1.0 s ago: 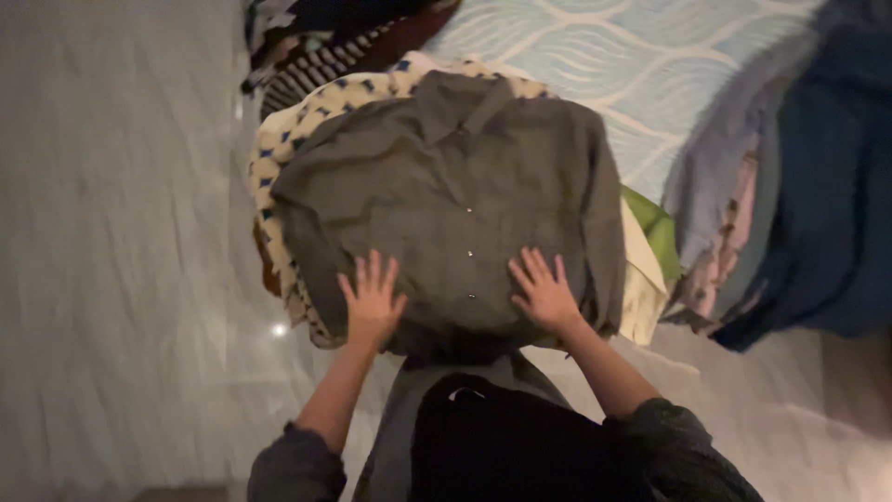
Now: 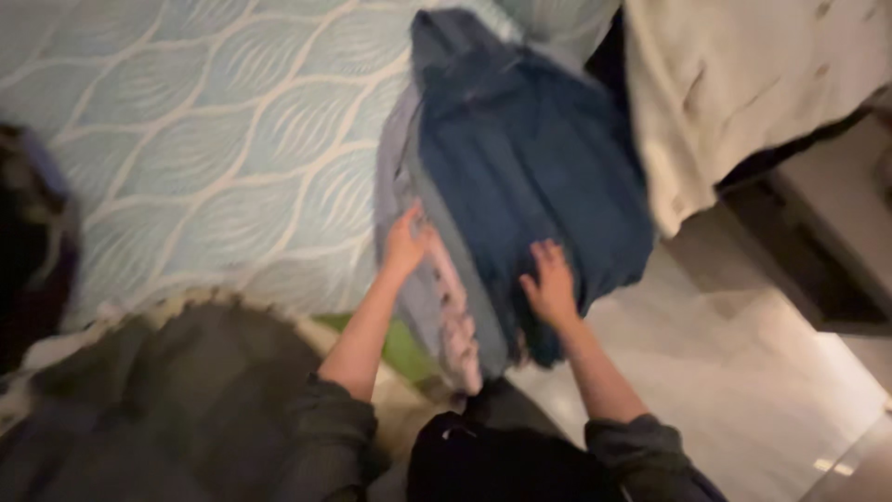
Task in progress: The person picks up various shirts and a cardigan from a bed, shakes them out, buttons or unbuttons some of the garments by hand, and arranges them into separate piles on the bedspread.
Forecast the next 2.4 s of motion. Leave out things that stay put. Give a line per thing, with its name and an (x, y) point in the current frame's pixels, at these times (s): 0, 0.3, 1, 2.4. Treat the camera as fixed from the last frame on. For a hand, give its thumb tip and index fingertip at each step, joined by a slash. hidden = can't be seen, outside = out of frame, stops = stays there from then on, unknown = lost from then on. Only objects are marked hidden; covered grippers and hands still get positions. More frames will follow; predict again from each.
dark blue denim shirt: (537, 209) (537, 209) (524, 186) outside
left hand: (428, 230)/(416, 207) (428, 132)/(403, 120) (477, 149)/(472, 139) outside
right hand: (525, 278)/(537, 246) (523, 254)/(521, 227) (571, 187)/(571, 167) (460, 501)/(439, 487)

